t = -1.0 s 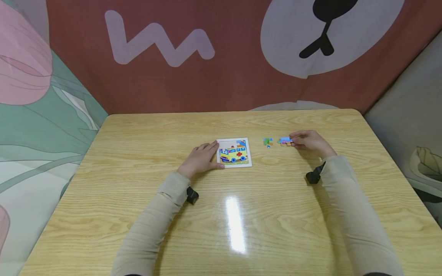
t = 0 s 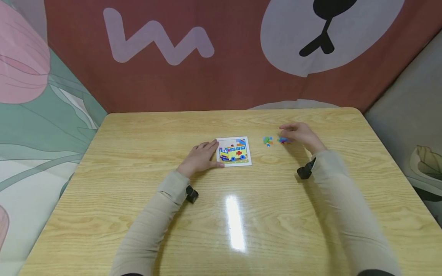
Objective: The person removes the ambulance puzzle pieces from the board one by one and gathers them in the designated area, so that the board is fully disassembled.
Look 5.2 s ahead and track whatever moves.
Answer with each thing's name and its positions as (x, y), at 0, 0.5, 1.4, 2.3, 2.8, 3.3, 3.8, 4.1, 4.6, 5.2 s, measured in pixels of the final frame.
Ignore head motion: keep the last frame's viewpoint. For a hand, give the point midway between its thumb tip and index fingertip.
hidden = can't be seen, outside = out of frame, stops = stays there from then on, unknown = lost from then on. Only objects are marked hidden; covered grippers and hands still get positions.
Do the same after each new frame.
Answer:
right hand: (282, 130) (259, 134) (243, 143) (241, 146) (241, 146) (241, 142) (242, 140) stops

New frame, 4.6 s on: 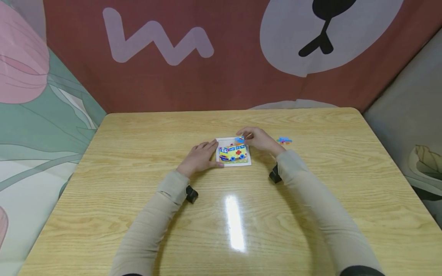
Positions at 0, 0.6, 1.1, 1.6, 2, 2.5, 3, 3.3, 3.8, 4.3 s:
blue and orange corner puzzle piece: (240, 141) (240, 141) (239, 141) (239, 141) (239, 141) (239, 142) (243, 139) (252, 137) (269, 129) (284, 129)
right hand: (242, 138) (244, 140) (244, 143) (243, 143) (242, 143) (242, 142) (246, 137) (255, 134) (273, 128) (288, 127)

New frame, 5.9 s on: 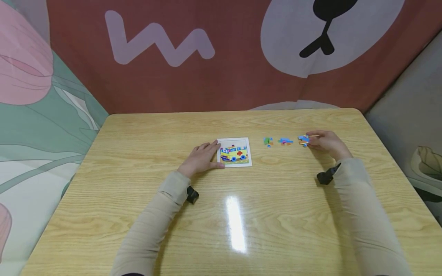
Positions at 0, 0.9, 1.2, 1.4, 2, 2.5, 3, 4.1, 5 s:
right hand: (310, 137) (311, 139) (311, 139) (311, 139) (299, 128) (262, 131) (236, 144) (228, 151) (228, 152)

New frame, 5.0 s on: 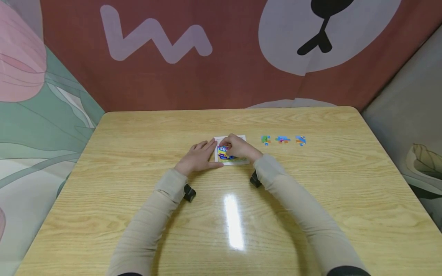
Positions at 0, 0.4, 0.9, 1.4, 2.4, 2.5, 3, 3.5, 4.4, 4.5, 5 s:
ambulance windshield puzzle piece: (222, 150) (222, 150) (222, 149) (222, 149) (222, 150) (222, 150) (225, 145) (240, 143) (263, 146) (265, 148) (268, 150)
right hand: (225, 150) (224, 150) (223, 151) (225, 149) (223, 149) (223, 148) (227, 144) (244, 140) (267, 143) (269, 144) (272, 148)

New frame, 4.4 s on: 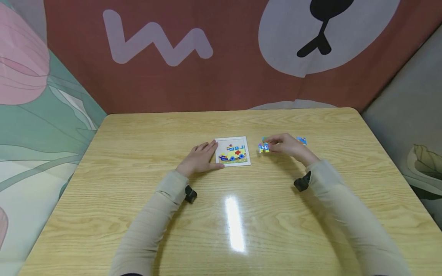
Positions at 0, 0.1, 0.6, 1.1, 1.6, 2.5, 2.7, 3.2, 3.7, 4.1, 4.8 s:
ambulance windshield puzzle piece: (264, 147) (265, 149) (269, 152) stops
right hand: (268, 144) (269, 145) (273, 149) (274, 151) (274, 151) (276, 151) (276, 146) (258, 138) (240, 146) (235, 149) (234, 151)

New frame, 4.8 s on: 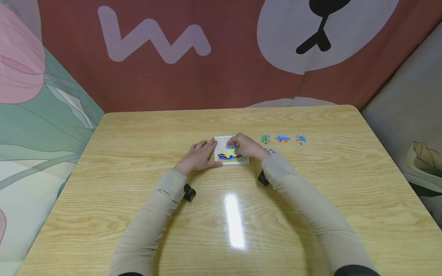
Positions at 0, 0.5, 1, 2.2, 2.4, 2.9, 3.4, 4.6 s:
yellow puzzle piece with blue windows: (231, 150) (231, 149) (230, 149) (230, 148) (229, 148) (234, 147) (248, 146) (272, 146)
right hand: (233, 150) (233, 150) (232, 149) (231, 144) (231, 143) (237, 142) (252, 142) (278, 142)

